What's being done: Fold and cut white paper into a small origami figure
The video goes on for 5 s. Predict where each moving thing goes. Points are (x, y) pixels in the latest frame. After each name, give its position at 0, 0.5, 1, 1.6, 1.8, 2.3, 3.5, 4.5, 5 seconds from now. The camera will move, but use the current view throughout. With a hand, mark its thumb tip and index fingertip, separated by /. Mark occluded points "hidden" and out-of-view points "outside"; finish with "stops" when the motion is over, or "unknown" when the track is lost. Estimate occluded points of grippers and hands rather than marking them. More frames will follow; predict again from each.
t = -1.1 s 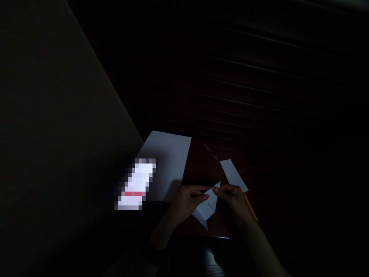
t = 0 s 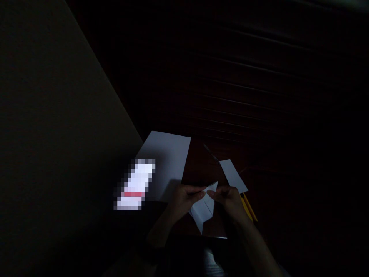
folded white paper: (203, 208) (204, 210) (203, 209) (202, 203) (199, 216) (195, 207) (192, 205) (200, 197) (204, 200)
left hand: (204, 194)/(206, 188) (207, 199)/(209, 192) (205, 197)/(208, 191) (203, 191)/(203, 185) (205, 191)/(206, 193) (192, 180)/(192, 184) (187, 177)/(188, 178) (203, 191)/(204, 181) (203, 195)/(204, 194)
right hand: (211, 193)/(214, 199) (215, 190)/(219, 197) (221, 183)/(217, 189) (210, 192)/(213, 200) (204, 202)/(210, 211) (203, 199)/(207, 211) (208, 204)/(200, 206) (212, 187)/(211, 194) (218, 188)/(215, 192)

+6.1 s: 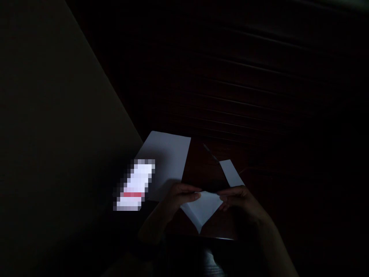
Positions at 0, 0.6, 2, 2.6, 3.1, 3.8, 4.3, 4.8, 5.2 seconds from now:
folded white paper: (202, 208) (205, 206) (211, 204) (205, 206) (200, 218) (201, 211) (200, 209) (208, 179) (212, 187)
left hand: (201, 196)/(202, 191) (205, 198)/(209, 193) (210, 199)/(214, 192) (206, 195)/(208, 191) (208, 200)/(210, 194) (210, 202)/(205, 193) (204, 192)/(204, 186) (206, 190)/(205, 193) (206, 190)/(204, 185)
right hand: (225, 199)/(218, 195) (223, 192)/(219, 188) (222, 199)/(219, 184) (225, 191)/(220, 187) (221, 196)/(217, 197) (213, 191)/(213, 190) (213, 205)/(210, 200) (213, 187)/(214, 189) (208, 193)/(206, 194)

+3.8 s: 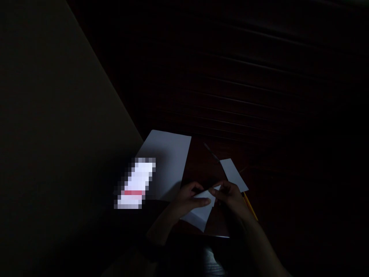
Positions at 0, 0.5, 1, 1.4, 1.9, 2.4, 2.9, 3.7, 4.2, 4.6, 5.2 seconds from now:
folded white paper: (201, 210) (199, 208) (207, 178) (212, 186) (206, 186) stops
left hand: (210, 201)/(205, 192) (203, 191)/(204, 185) (206, 189)/(205, 192) (205, 189)/(204, 185) (201, 186)/(200, 184) (203, 186)/(202, 183) (201, 184)/(200, 181) stops
right hand: (213, 190)/(213, 189) (213, 204)/(209, 199) (212, 186)/(213, 188) (208, 193)/(206, 193) (220, 183)/(220, 179) (215, 184)/(214, 186) (214, 184)/(213, 184) (214, 185)/(213, 184) (214, 184)/(214, 185) (215, 185)/(215, 185) (214, 184)/(221, 180)

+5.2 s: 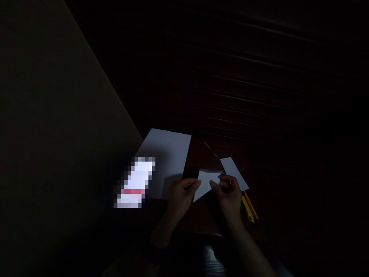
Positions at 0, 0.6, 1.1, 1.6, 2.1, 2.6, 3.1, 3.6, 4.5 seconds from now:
right hand: (215, 182)/(221, 179) (212, 185)/(213, 180) (202, 194)/(199, 197) (201, 195)/(199, 199) (200, 194)/(199, 201) (209, 186)/(211, 191) (214, 182)/(214, 192) (218, 181)/(216, 190) (220, 181)/(217, 192)

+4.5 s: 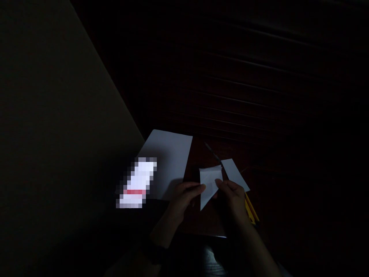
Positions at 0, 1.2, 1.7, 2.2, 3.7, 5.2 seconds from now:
folded white paper: (209, 183) (201, 187) (196, 186) (192, 181) (192, 184) (203, 181)
left hand: (205, 185)/(205, 187) (205, 186)/(205, 184) (201, 184)/(200, 182) (199, 182)/(199, 180) (199, 181)/(198, 176) (202, 183)/(206, 183)
right hand: (221, 182)/(218, 193) (207, 193)/(208, 204) (203, 195)/(201, 207) (201, 194)/(200, 205) (204, 196)/(199, 203) (212, 190)/(214, 176)

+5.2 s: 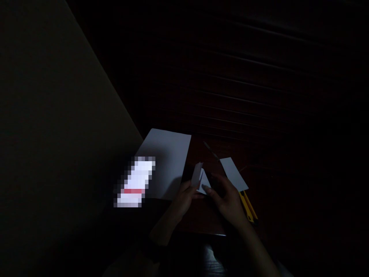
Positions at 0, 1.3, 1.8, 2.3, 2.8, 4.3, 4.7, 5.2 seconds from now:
folded white paper: (201, 179) (207, 191) (216, 206) (218, 206) (220, 203) (225, 208) stops
left hand: (201, 181)/(205, 181) (200, 180)/(201, 185) (203, 185)/(205, 190) (201, 185)/(202, 189) (201, 187)/(204, 188) (200, 192)/(204, 196) (203, 196)/(204, 199) (200, 187)/(202, 183)
right hand: (211, 188)/(212, 174) (217, 190)/(221, 185) (218, 194)/(214, 189) (221, 195)/(216, 192) (224, 193)/(217, 187) (227, 197)/(221, 196) (226, 199)/(218, 193) (227, 195)/(221, 191)

